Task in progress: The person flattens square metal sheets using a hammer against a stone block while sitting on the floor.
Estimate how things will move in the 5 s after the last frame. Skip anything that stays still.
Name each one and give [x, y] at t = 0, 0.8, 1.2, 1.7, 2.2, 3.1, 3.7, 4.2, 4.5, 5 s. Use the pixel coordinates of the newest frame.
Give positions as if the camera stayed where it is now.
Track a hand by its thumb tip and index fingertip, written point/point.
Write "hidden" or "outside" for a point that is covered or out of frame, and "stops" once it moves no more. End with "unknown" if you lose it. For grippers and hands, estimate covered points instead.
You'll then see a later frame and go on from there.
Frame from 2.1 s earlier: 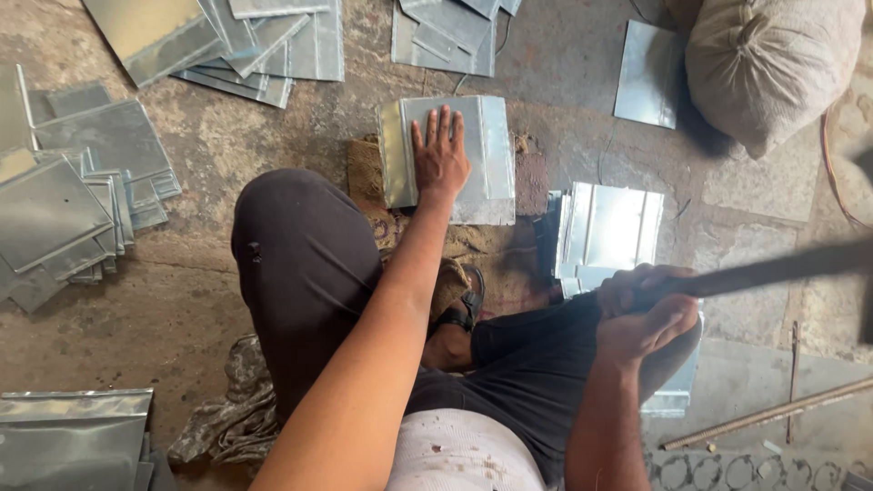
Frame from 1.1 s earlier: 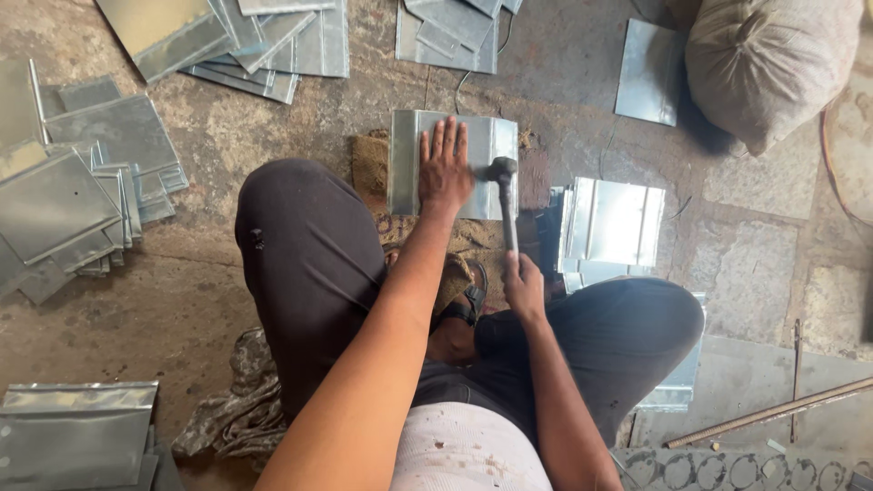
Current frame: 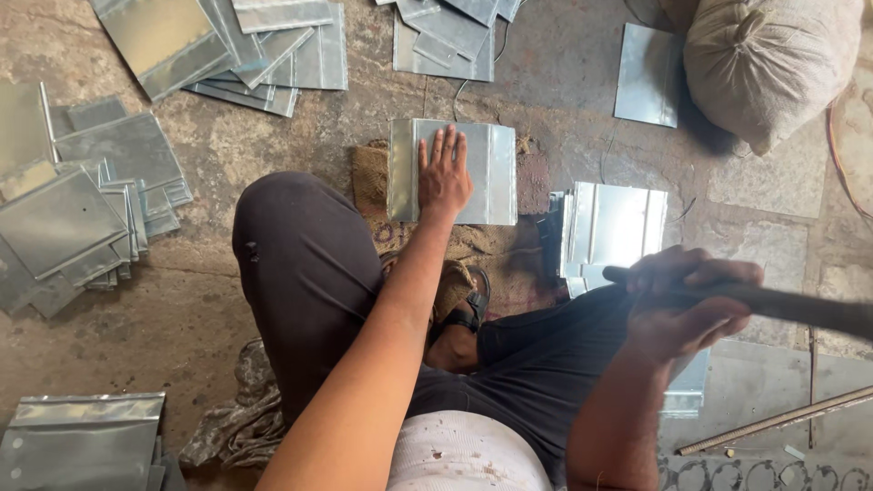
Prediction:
ball-peen hammer: [798, 308] [569, 210] [676, 167] [564, 178] [539, 183] [544, 178] [535, 192] [540, 228] [538, 246] [524, 242]
square metal sheet with folded edges: [453, 172] [456, 167] [452, 182] [453, 188] [454, 188] [456, 180] [456, 168] [447, 140] [440, 154] [426, 155]
left hand: [460, 164]/[460, 133] [460, 163]/[465, 132] [455, 174]/[463, 145] [457, 180]/[465, 153] [461, 179]/[467, 149] [461, 172]/[467, 147] [464, 160]/[460, 129] [455, 135]/[437, 100] [439, 141]/[393, 107] [407, 176]/[391, 188]
right hand: [723, 304]/[687, 273] [550, 226]/[539, 229] [656, 219]/[611, 214] [571, 209]/[551, 228] [550, 200]/[535, 224] [533, 193]/[522, 211] [530, 222]/[515, 239] [538, 243]/[532, 264] [520, 257]/[524, 266] [507, 260]/[518, 255]

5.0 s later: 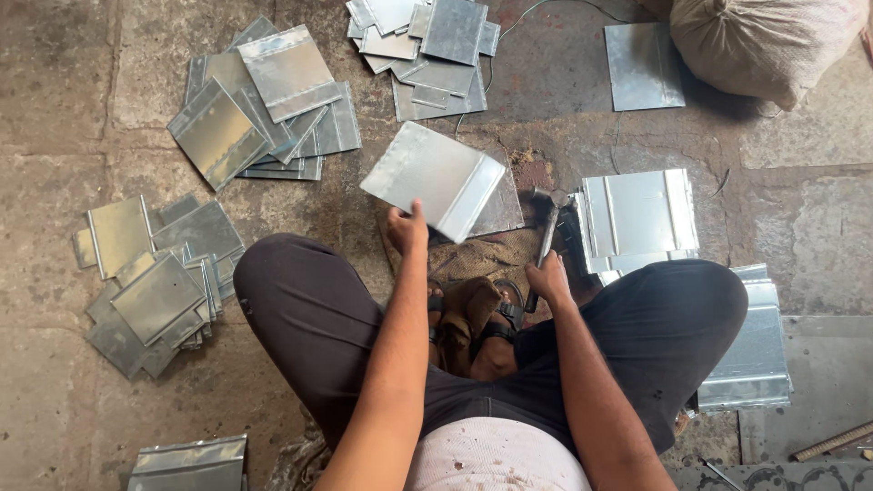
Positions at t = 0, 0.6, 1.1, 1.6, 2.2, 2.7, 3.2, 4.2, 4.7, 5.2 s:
ball-peen hammer: [546, 243] [552, 238] [547, 225] [510, 239] [548, 206] [527, 236] [692, 323] [540, 190] [521, 218] [724, 267]
square metal sheet with folded edges: [432, 180] [442, 164] [445, 177] [444, 178] [451, 178] [443, 174] [447, 175] [449, 176] stops
left hand: [419, 202]/[409, 215] [464, 181]/[455, 153] [467, 176]/[457, 152] [457, 174]/[453, 148] [462, 167]/[452, 141] [454, 165]/[447, 139] [459, 169]/[454, 143] [457, 171]/[457, 146] [462, 180]/[462, 153] [464, 178]/[463, 157]
right hand: [531, 263]/[543, 257] [531, 250]/[538, 245] [538, 234]/[538, 233] [504, 254]/[514, 247] [558, 240]/[537, 252] [530, 258]/[529, 257] [628, 308]/[615, 264] [547, 227]/[537, 246] [532, 242]/[527, 247] [629, 252]/[608, 232]

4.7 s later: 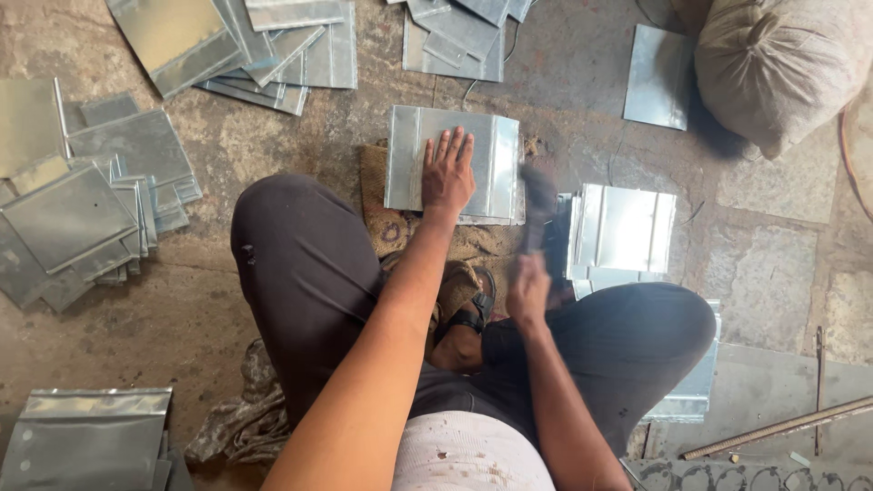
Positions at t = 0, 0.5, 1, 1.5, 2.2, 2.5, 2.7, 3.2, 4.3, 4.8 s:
ball-peen hammer: [533, 228] [757, 338] [770, 223] [560, 184] [588, 183] [762, 306] [516, 214] [739, 280] [568, 167] [548, 200]
square metal sheet with folded edges: [452, 161] [449, 162] [451, 164] [455, 171] [455, 180] [456, 187] [456, 190] [462, 192] [464, 186] [469, 161]
left hand: [464, 165]/[469, 135] [465, 163]/[468, 139] [467, 169]/[470, 146] [466, 178]/[469, 152] [471, 183]/[471, 150] [471, 187]/[468, 153] [470, 191]/[467, 155] [471, 188]/[469, 156] [468, 184]/[468, 151] [471, 156]/[465, 123]
right hand: [543, 258]/[531, 258] [663, 301]/[637, 271] [691, 266]/[648, 253] [564, 225]/[543, 243] [583, 237]/[557, 253] [668, 291]/[640, 248] [534, 240]/[517, 252] [659, 264]/[644, 220] [551, 203]/[535, 221] [537, 223]/[529, 239]

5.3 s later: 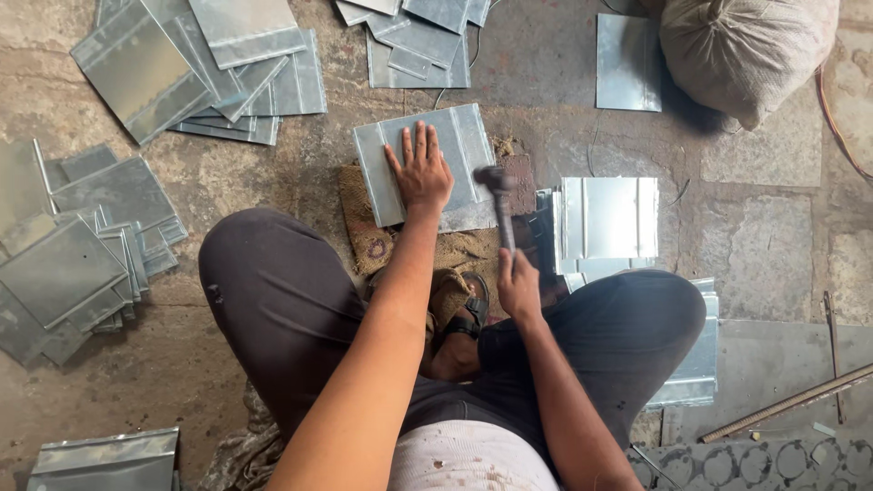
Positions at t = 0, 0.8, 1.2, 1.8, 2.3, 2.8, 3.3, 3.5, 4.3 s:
ball-peen hammer: [503, 228] [512, 242] [524, 236] [525, 221] [510, 212] [539, 218] stops
square metal sheet with folded edges: [424, 164] [421, 164] [419, 177] [423, 152] [219, 84] stops
square metal sheet with raised ribs: [610, 218] [610, 218] [610, 218] [610, 218] [610, 218] [610, 218] [610, 218] [610, 218] [587, 223]
left hand: [439, 155]/[429, 126] [434, 155]/[424, 127] [431, 163]/[419, 134] [359, 155]/[357, 163] [417, 173]/[385, 150] [571, 256]/[552, 222] [557, 245]/[545, 202] [550, 231]/[546, 201] [492, 214]/[484, 191]
right hand: [509, 247]/[506, 265] [514, 264]/[511, 277] [514, 253]/[513, 272] [503, 240]/[511, 237] [493, 235]/[510, 226] [499, 283]/[502, 249] [504, 294]/[491, 257] [555, 217]/[558, 192] [532, 236]/[559, 223]

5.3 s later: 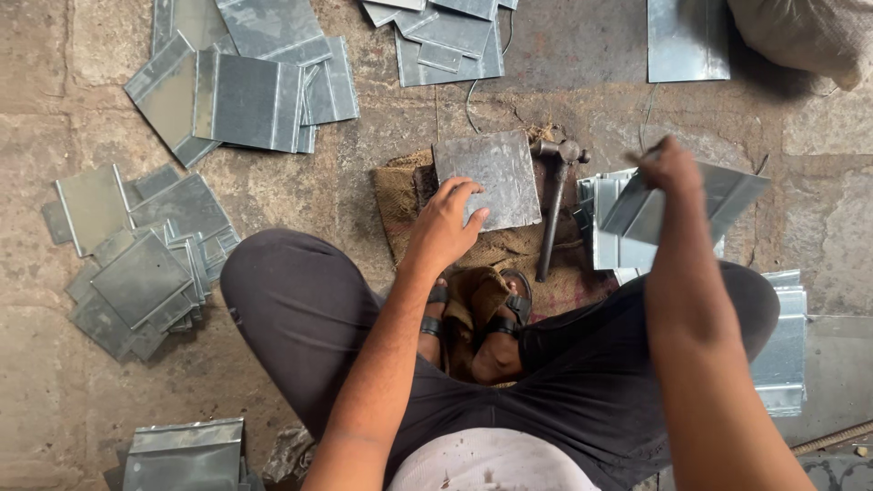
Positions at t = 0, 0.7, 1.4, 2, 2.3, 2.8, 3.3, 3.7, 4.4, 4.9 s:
ball-peen hammer: [557, 205] [555, 203] [554, 201] [565, 235] [519, 250] [557, 239] [554, 224] [531, 210] [550, 204] [522, 210]
square metal sheet with raised ribs: [686, 202] [509, 167] [470, 155] [450, 154] [445, 161] [444, 162] [446, 162] [442, 156] [443, 165] [438, 175]
left hand: [486, 211]/[478, 188] [437, 163]/[404, 150] [428, 173]/[404, 125] [477, 161]/[468, 129] [483, 154]/[465, 128] [487, 155]/[472, 120] [483, 154]/[475, 123] [481, 153]/[474, 122] [480, 164]/[474, 131] [481, 178]/[474, 145]
right hand: [632, 165]/[655, 151] [490, 244]/[466, 234] [560, 206]/[548, 219] [554, 263]/[558, 256] [527, 251]/[520, 267] [570, 256]/[562, 260] [556, 234]/[549, 244] [548, 218]/[545, 232] [550, 212]/[542, 227] [544, 204]/[543, 222]

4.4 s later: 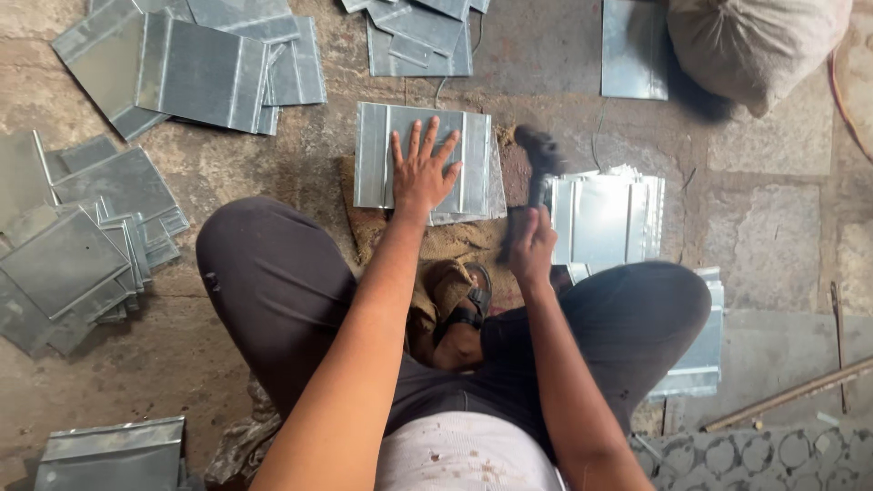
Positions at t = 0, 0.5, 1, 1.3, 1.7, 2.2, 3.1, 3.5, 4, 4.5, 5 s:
ball-peen hammer: [535, 195] [504, 200] [523, 181] [517, 180] [535, 160] [515, 168] [543, 215] [564, 217] [507, 248] [512, 237] [518, 243]
square metal sheet with raised ribs: [423, 158] [417, 166] [423, 173] [422, 175] [420, 175] [423, 177] [423, 167] [419, 162] [423, 155] [428, 155] [444, 151]
left hand: [457, 160]/[451, 128] [457, 173]/[451, 142] [460, 176]/[454, 145] [460, 176]/[454, 145] [460, 180]/[454, 151] [455, 181]/[457, 150] [451, 160]/[448, 131] [444, 154]/[428, 127] [441, 161]/[435, 129] [446, 161]/[440, 130] [458, 159]/[462, 128]
right hand: [526, 206]/[516, 221] [518, 200]/[514, 218] [523, 199]/[514, 216] [522, 186]/[517, 207] [531, 182]/[523, 201] [522, 172]/[519, 191] [536, 230]/[525, 244] [555, 231]/[540, 246] [518, 245]/[506, 260] [511, 252]/[503, 275] [521, 272]/[512, 283]

